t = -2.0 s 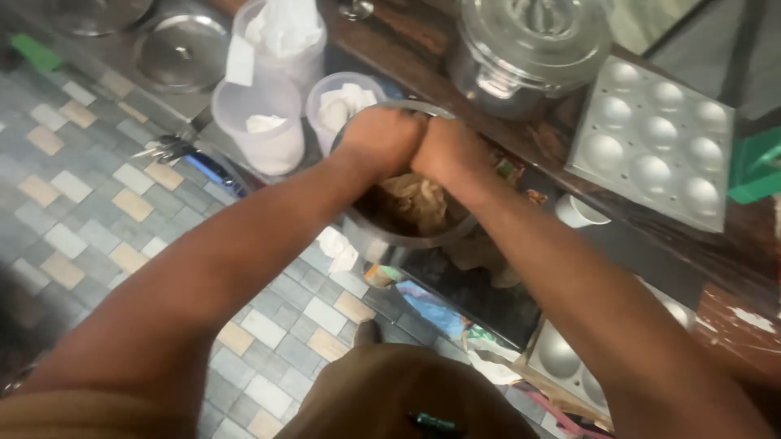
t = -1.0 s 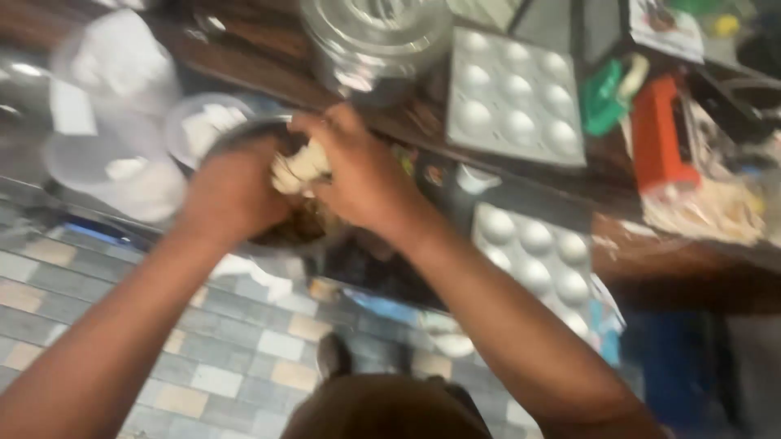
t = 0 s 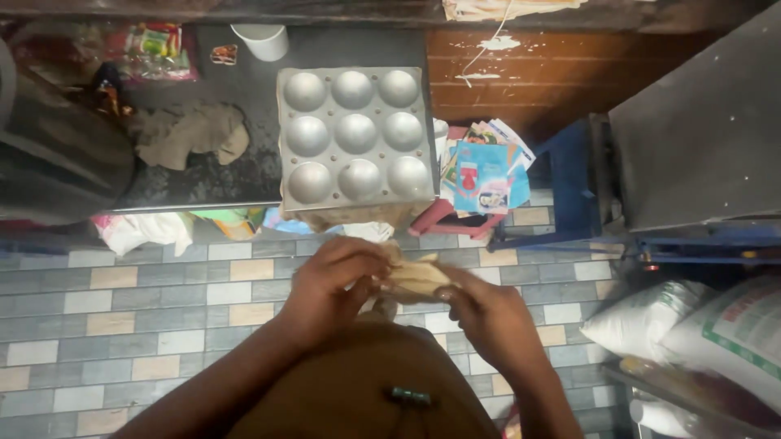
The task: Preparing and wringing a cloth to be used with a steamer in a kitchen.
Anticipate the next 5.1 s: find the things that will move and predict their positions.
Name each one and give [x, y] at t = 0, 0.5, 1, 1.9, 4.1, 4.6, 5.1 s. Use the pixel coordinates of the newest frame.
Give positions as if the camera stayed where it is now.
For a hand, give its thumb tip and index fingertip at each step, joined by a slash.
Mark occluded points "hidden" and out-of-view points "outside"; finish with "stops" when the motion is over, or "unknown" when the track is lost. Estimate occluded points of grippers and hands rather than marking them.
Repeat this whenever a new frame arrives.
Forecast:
cream cloth: [412, 277] [400, 295] [449, 294] [408, 257] [450, 278] [572, 298] [602, 311]
left hand: [374, 282]/[380, 271] [396, 304]/[414, 269] unknown
right hand: [443, 297]/[437, 263] [411, 302]/[409, 285] [457, 301]/[461, 287] [482, 261]/[470, 240] [499, 303]/[497, 295] [620, 303]/[616, 298] [657, 308]/[650, 300]

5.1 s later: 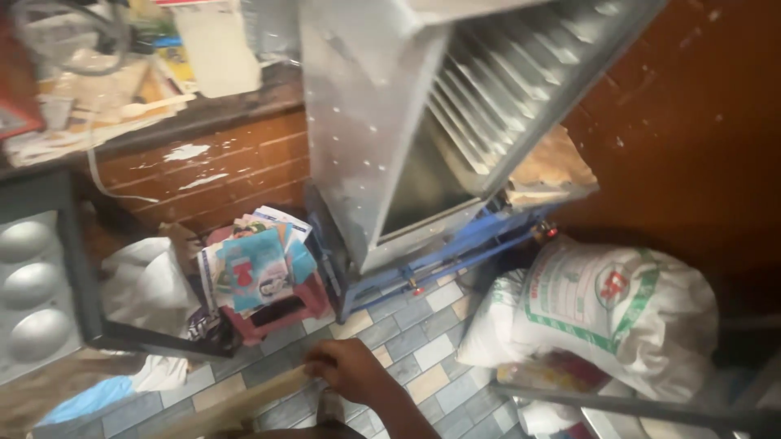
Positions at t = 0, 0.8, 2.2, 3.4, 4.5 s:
cream cloth: [238, 407] outside outside outside outside
right hand: [310, 370]/[309, 362] [98, 376]/[89, 352] [68, 212]/[70, 209] [104, 344]/[125, 332] [147, 346]/[160, 335]

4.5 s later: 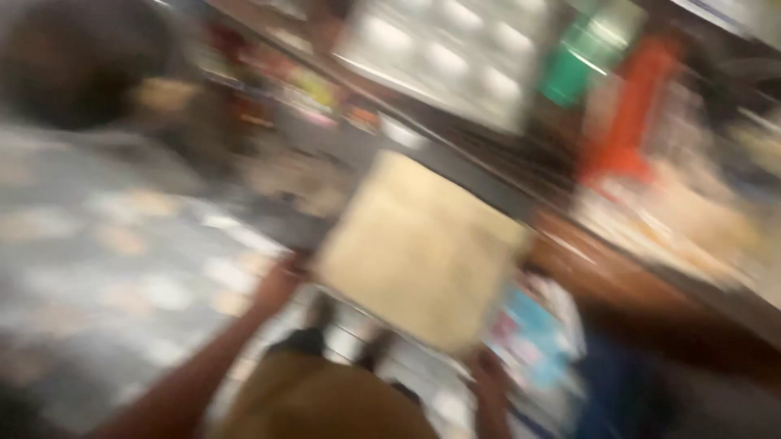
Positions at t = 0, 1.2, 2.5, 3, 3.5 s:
cream cloth: [417, 254] [228, 211] stops
tan-brown cloth: [165, 95] [165, 95] [165, 95] [165, 95] [184, 143]
nine-cup metal idli tray: [445, 55] [484, 43] [438, 267] [313, 192] [313, 192]
left hand: [308, 275]/[307, 262] [135, 218]/[139, 211] [358, 284]/[352, 271] [213, 255]/[224, 241] [19, 179]/[32, 165]
right hand: [456, 347]/[461, 339] [587, 109]/[602, 119] unknown

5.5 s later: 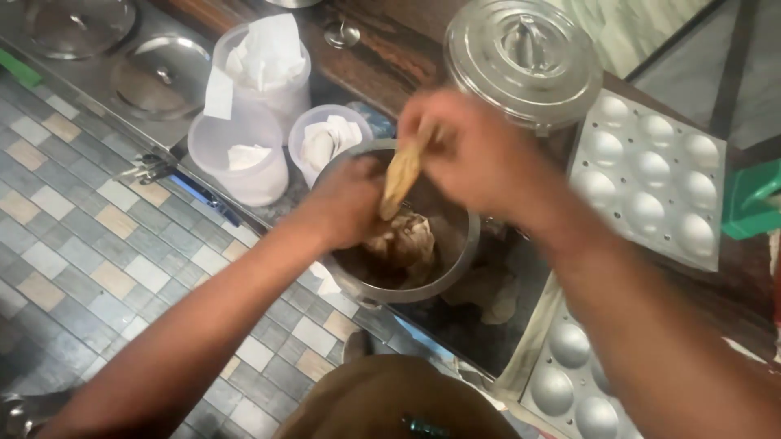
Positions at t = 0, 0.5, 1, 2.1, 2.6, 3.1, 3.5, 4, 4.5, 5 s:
tan-brown cloth: [402, 174] [400, 226] [400, 182] [399, 182] [399, 197] [402, 184] [410, 225] [396, 211] [409, 202] [410, 216]
left hand: [392, 219]/[399, 194] [372, 208]/[382, 194] [407, 203]/[417, 149] [405, 195]/[416, 171] [378, 223]/[382, 164] [387, 174]/[393, 169] [386, 221]/[411, 142] [389, 224]/[384, 209] [398, 221]/[407, 171] [407, 205]/[408, 190]
right hand: [412, 155]/[407, 138] [377, 260]/[372, 253] [411, 181]/[395, 178] [377, 215]/[381, 155] [416, 210]/[402, 160] [402, 221]/[392, 169] [393, 233]/[383, 217] [402, 204]/[404, 193] [407, 237]/[397, 212] [404, 227]/[406, 208]

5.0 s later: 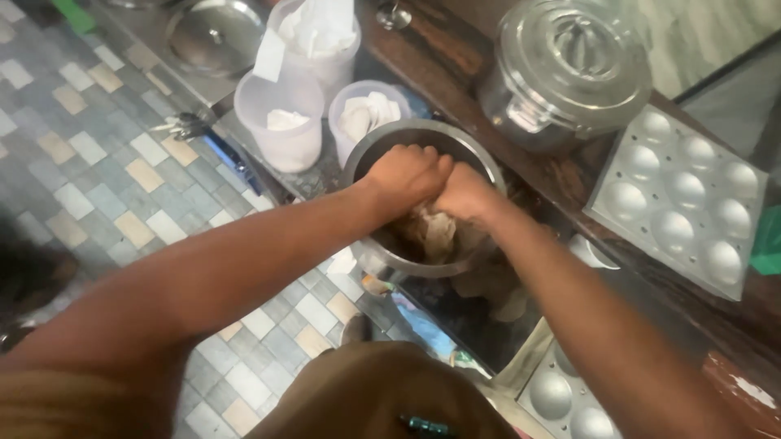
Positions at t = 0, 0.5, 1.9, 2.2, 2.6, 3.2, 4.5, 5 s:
tan-brown cloth: [433, 199] [439, 179] [435, 182] [438, 184] [438, 188] [545, 285] outside outside
left hand: [433, 185]/[436, 171] [432, 206]/[426, 193] [425, 200]/[418, 184] [433, 202]/[427, 187] [448, 180]/[449, 146] [499, 299]/[539, 246] outside outside
right hand: [426, 209]/[430, 192] [447, 172]/[451, 176] [447, 180]/[452, 180] [449, 178]/[455, 177] [451, 173]/[452, 170] [585, 292]/[587, 255] outside outside

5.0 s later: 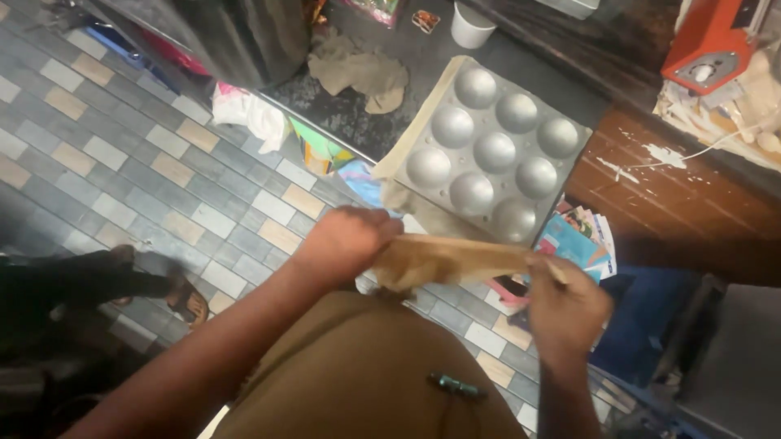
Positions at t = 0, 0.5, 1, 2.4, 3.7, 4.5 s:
tan-brown cloth: [439, 262] [378, 274] [371, 290] [405, 297] [483, 163] [483, 164]
left hand: [389, 255]/[394, 238] [313, 280]/[314, 274] [305, 260]/[303, 255] [342, 280]/[357, 269] [461, 64]/[457, 61] [456, 61]/[454, 57]
right hand: [530, 262]/[530, 256] [490, 344]/[482, 338] [453, 324]/[443, 324] [501, 343]/[494, 335] [599, 148]/[594, 152] [596, 132]/[598, 135]

